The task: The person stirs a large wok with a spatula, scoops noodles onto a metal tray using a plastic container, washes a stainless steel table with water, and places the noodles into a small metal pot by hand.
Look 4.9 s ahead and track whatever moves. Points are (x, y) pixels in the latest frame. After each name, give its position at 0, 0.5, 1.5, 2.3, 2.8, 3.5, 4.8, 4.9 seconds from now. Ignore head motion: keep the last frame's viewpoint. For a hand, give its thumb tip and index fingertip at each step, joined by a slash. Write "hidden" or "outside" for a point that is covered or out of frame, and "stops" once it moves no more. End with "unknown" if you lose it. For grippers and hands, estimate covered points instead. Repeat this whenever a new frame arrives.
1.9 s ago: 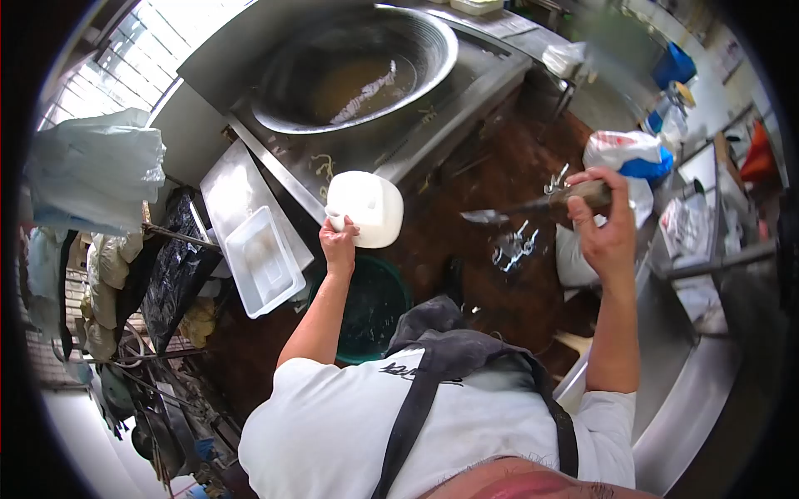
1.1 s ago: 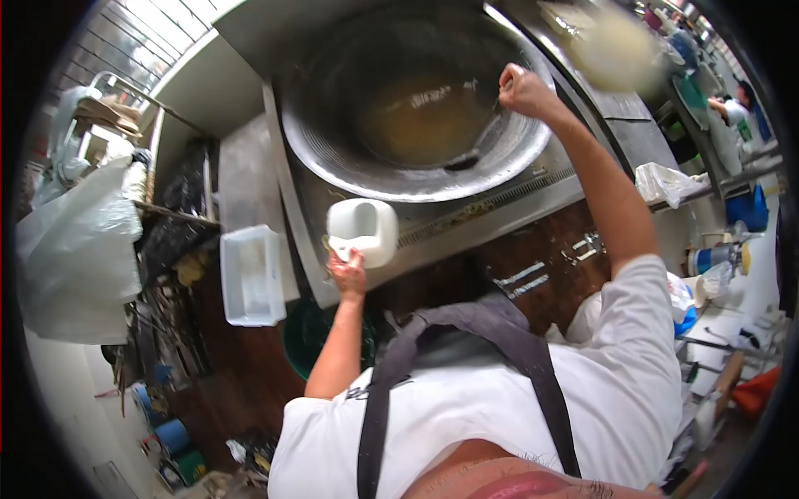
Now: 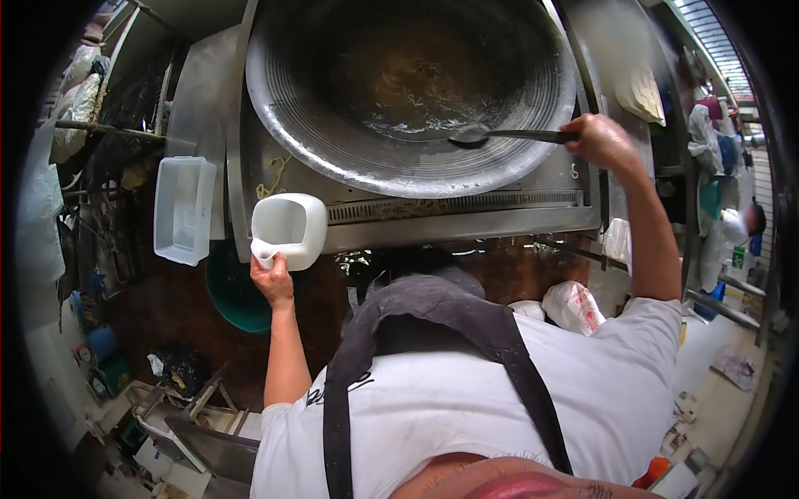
white plastic jug scoop: (288, 231) (287, 244) (280, 251) (277, 250) (277, 251) (275, 250) (266, 262) (267, 261)
long metal spatula with wooden handle: (522, 135) (464, 82) (524, 128) (514, 109) (507, 58) (455, 40) (433, 40) (443, 52)
left hand: (278, 255)/(272, 242) (279, 270)/(271, 257) (274, 280)/(263, 266) (270, 281)/(260, 267) (269, 281)/(260, 269) (267, 280)/(260, 269) (263, 290)/(253, 280) (261, 290)/(252, 279)
right hand: (572, 146)/(566, 131) (497, 98)/(498, 89) (580, 148)/(576, 131) (562, 133)/(550, 124) (541, 78)/(537, 64) (473, 51)/(469, 45) (462, 51)/(469, 47) (484, 63)/(491, 55)

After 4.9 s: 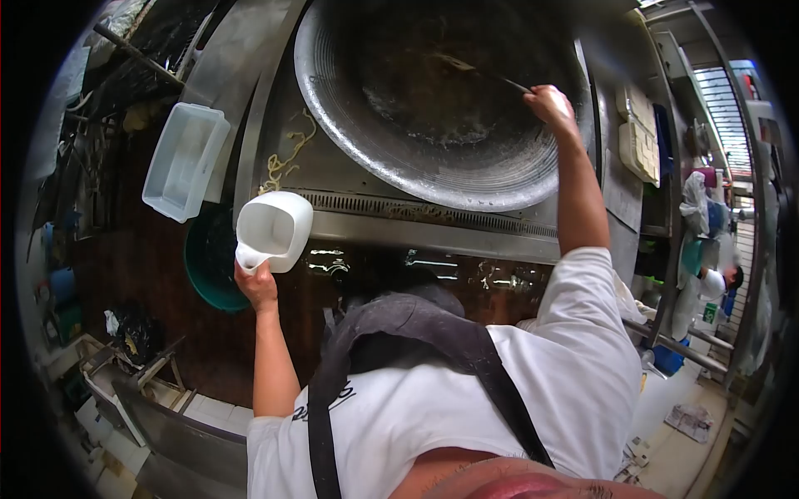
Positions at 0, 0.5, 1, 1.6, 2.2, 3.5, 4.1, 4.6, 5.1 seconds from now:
long metal spatula with wooden handle: (493, 76) (534, 181) (445, 99) (525, 130) (427, 132) (457, 167) (470, 50) (557, 165) (471, 137)
left hand: (261, 260)/(253, 246) (259, 253)/(252, 238) (258, 265)/(251, 252) (260, 261)/(251, 246) (257, 262)/(249, 250) (265, 252)/(260, 235) (269, 251)/(261, 237) (264, 245)/(260, 226) (267, 246)/(259, 233)
right hand: (528, 95)/(534, 91) (598, 195)/(599, 185) (467, 127)/(464, 124) (567, 146)/(567, 137) (458, 168)/(454, 151) (501, 202)/(497, 185) (487, 65)/(489, 65) (617, 189)/(617, 176) (499, 168)/(494, 162)

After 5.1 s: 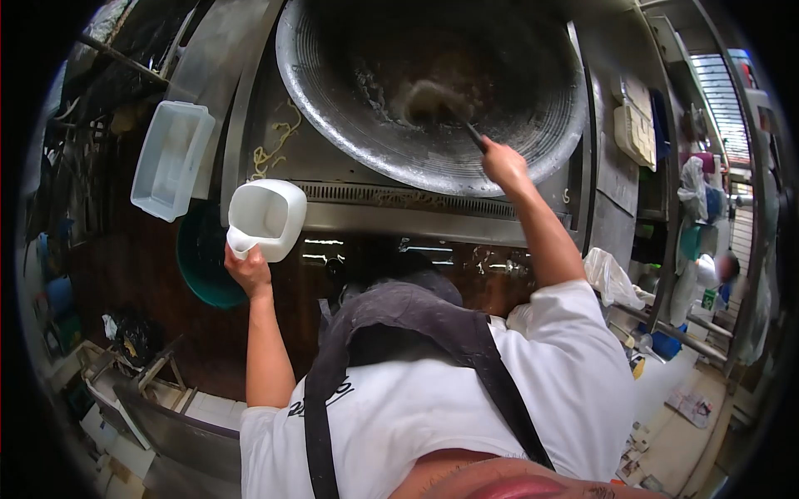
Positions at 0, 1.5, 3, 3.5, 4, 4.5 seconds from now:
white plastic jug scoop: (266, 220) (270, 226) (278, 228) (279, 215) stops
long metal spatula with wooden handle: (461, 121) (488, 160) (582, 140) (502, 84) (507, 44) (550, 162)
right hand: (491, 152)/(485, 146) (539, 202)/(531, 187) (632, 150)/(631, 145) (523, 101)/(520, 104) (535, 61)/(532, 59) (614, 187)/(605, 171)

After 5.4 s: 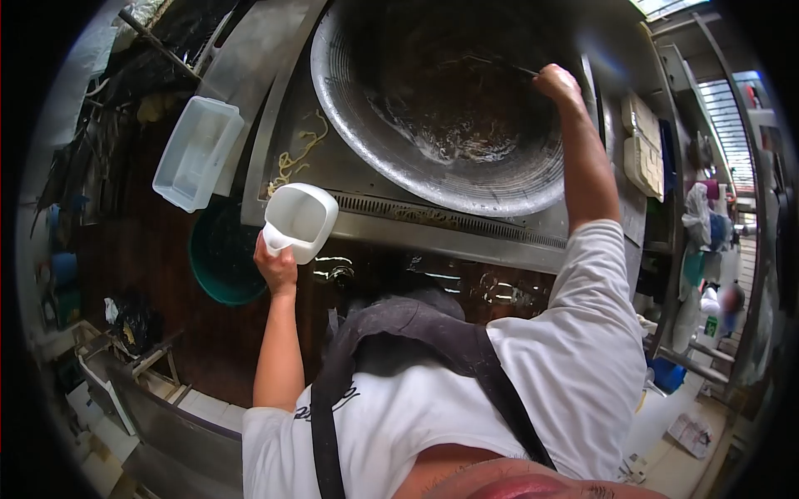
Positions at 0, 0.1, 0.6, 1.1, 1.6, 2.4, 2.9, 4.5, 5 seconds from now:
white plastic jug scoop: (300, 222) (297, 224) (283, 224) (296, 218) (300, 224) (246, 256) (197, 307) (500, 83) (539, 126)
long metal spatula with wooden handle: (511, 66) (524, 81) (511, 184) (441, 92) (482, 71) (380, 171) (206, 172) (194, 173) (194, 173)
left hand: (284, 241)/(275, 229) (282, 241)/(273, 227) (267, 242)/(259, 229) (279, 237)/(271, 225) (282, 243)/(274, 228) (228, 270)/(226, 253) (189, 320)/(185, 312) (346, 228)/(315, 209) (345, 239)/(307, 223)
right hand: (543, 80)/(544, 77) (560, 95)/(565, 96) (579, 204)/(574, 193) (449, 105)/(451, 100) (497, 98)/(495, 104) (383, 243)/(387, 236) (213, 215)/(211, 189) (499, 102)/(504, 90) (508, 125)/(507, 124)

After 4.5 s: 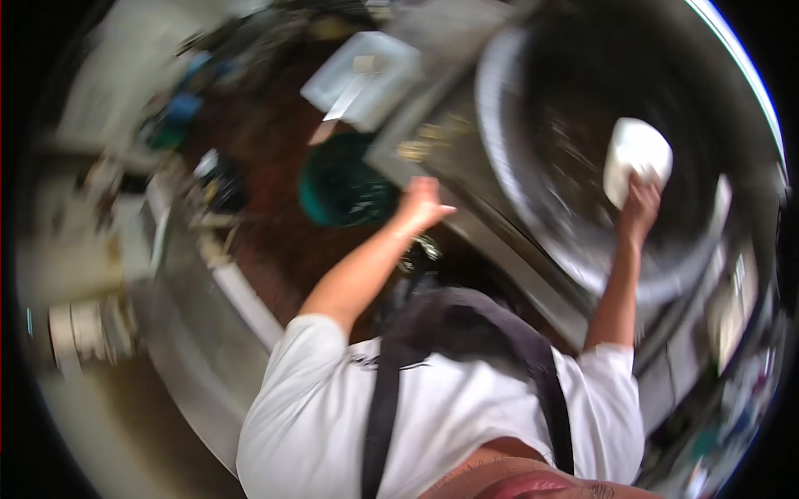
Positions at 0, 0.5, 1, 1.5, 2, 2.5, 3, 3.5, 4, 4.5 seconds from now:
white plastic jug scoop: (637, 160) (657, 224) (621, 193) (558, 145) (603, 163) (654, 212) (652, 201) (622, 168) (577, 157) (604, 182)
left hand: (450, 210)/(434, 181) (444, 221)/(421, 190) (441, 223)/(422, 190) (440, 226)/(421, 190) (454, 221)/(428, 188) (450, 221)/(425, 187) stops
right hand: (629, 176)/(638, 168) (631, 207)/(631, 206) (598, 183)/(596, 179) (562, 144)/(565, 131) (625, 147)/(619, 139) (642, 192)/(642, 192) (636, 187)/(633, 180) (601, 169)/(597, 164) (590, 154)/(596, 142) (588, 156)/(593, 146)

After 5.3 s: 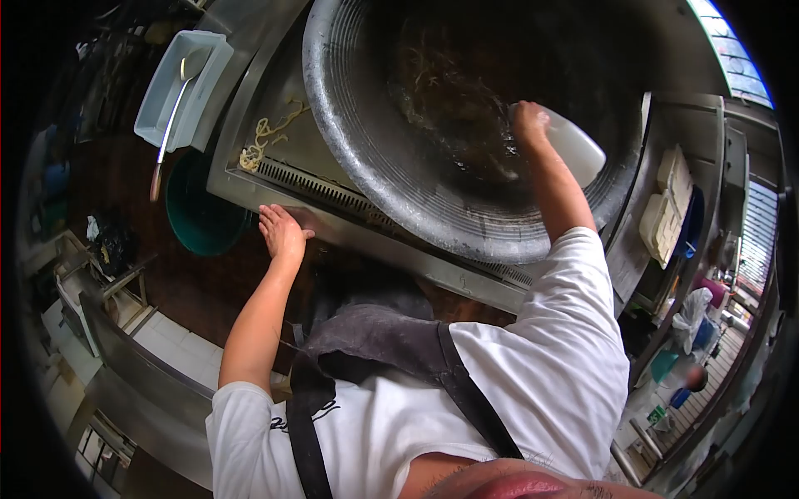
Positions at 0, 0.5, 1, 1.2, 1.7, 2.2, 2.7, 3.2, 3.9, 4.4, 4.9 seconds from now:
white plastic jug scoop: (561, 142) (543, 89) (453, 91) (410, 105) (360, 157) (325, 172) (336, 160) (327, 144) (566, 131) (473, 94) (383, 119)
clump of yellow noodles: (431, 81) (420, 90) (409, 100) (380, 110) (316, 158) (263, 185) (303, 210) (303, 210) hidden hidden hidden
left hand: (308, 233)/(271, 204) (309, 231)/(273, 203) (309, 232)/(272, 204) (309, 232)/(271, 205) (308, 231)/(268, 205) (284, 213)/(256, 194) (285, 218)/(255, 193) stops
right hand: (519, 116)/(520, 115) (515, 94)/(514, 88) (437, 106)/(426, 93) (415, 109)/(407, 89) (344, 148)/(338, 121) (282, 165)/(277, 144) (274, 159)/(281, 152) (261, 185)/(266, 173) (533, 117)/(533, 112) (450, 112)/(441, 104) (383, 119)/(377, 93)

